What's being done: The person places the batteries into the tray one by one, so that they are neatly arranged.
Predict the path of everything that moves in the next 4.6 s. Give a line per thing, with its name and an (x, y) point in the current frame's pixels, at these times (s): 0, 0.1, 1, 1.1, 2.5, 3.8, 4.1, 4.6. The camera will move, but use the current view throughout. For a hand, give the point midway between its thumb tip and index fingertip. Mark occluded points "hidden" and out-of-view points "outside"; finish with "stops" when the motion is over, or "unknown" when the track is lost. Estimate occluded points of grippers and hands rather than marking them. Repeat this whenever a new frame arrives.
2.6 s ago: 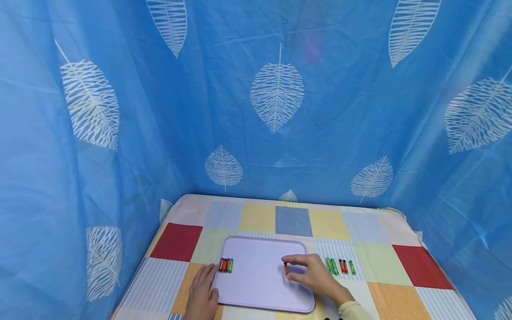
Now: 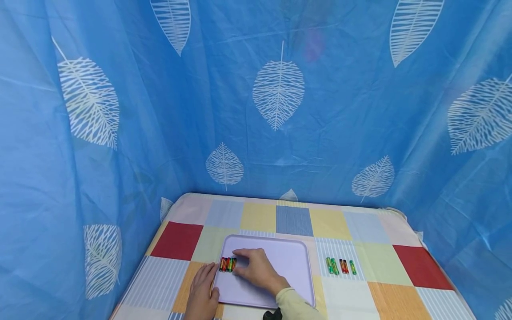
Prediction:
small green battery: (353, 267) (353, 267) (353, 267) (353, 267) (353, 267) (353, 265) (349, 262) (324, 254)
right hand: (234, 263) (236, 262) (261, 260) (266, 260) (343, 261) (353, 266) (348, 262) (323, 253)

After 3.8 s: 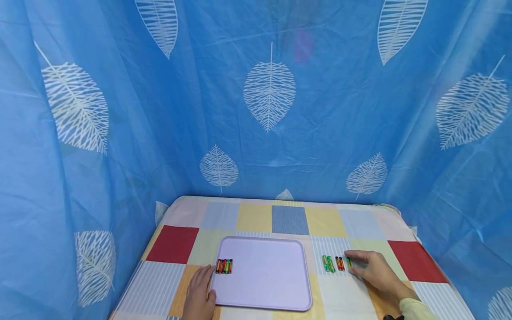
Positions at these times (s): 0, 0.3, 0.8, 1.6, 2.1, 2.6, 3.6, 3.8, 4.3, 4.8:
small green battery: (349, 263) (344, 260) (319, 253) (264, 258) (247, 264) (236, 266) stops
right hand: (349, 264) (344, 260) (319, 252) (265, 260) (247, 264) (235, 267) (237, 263) (246, 259) (270, 255) (290, 257)

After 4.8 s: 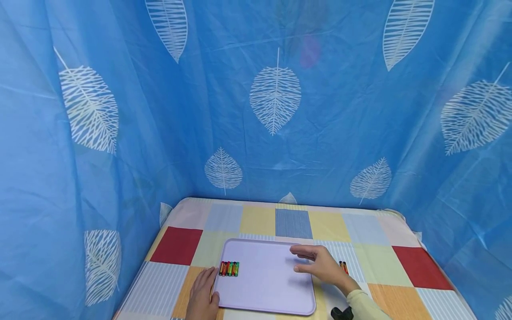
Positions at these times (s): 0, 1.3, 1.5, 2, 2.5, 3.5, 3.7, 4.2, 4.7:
red and black battery: (346, 268) (346, 268) (346, 268) (346, 266) (328, 259) (270, 259) (263, 262) (248, 265) (240, 267)
right hand: (294, 259) (342, 267) (343, 269) (345, 268) (327, 258) (270, 262) (263, 263) (247, 266) (238, 268)

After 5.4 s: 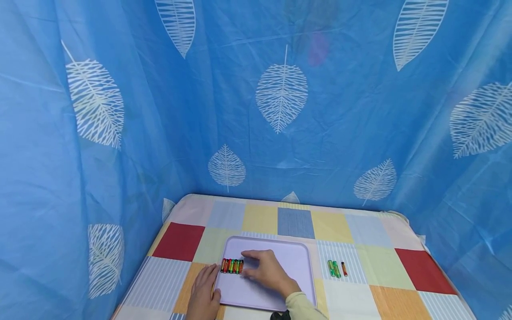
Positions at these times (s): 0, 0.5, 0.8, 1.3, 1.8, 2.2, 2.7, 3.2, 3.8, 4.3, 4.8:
red and black battery: (345, 268) (345, 268) (345, 268) (345, 268) (345, 268) (345, 268) (345, 268) (345, 268) (346, 268) (333, 260) (308, 257)
right hand: (243, 264) (256, 260) (268, 258) (291, 260) (312, 261) (329, 263) (341, 266) (343, 270) (344, 270) (332, 261) (307, 258)

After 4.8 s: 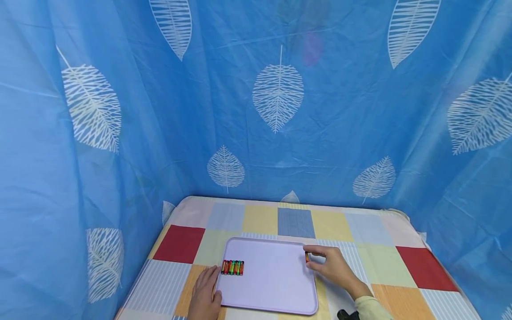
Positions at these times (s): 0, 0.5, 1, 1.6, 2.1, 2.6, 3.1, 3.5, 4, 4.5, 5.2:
red and black battery: (307, 257) (286, 259) (268, 261) (249, 263) (245, 267) stops
right hand: (307, 258) (286, 259) (267, 263) (248, 265) (242, 268) (248, 268) (265, 262) (286, 258) (313, 258) (334, 262) (335, 269)

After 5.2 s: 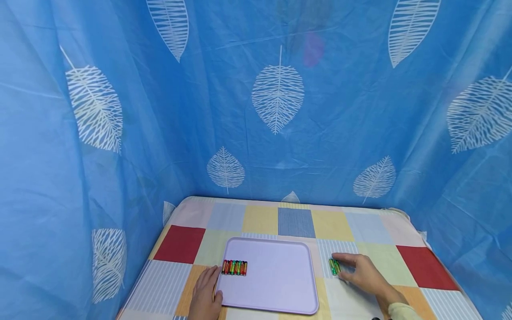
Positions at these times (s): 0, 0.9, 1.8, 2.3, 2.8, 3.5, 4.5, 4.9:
green battery: (337, 267) (330, 258) (300, 254) (284, 255) (270, 257) (252, 266) stops
right hand: (336, 268) (330, 259) (300, 255) (284, 255) (270, 257) (250, 267) (258, 263) (279, 254)

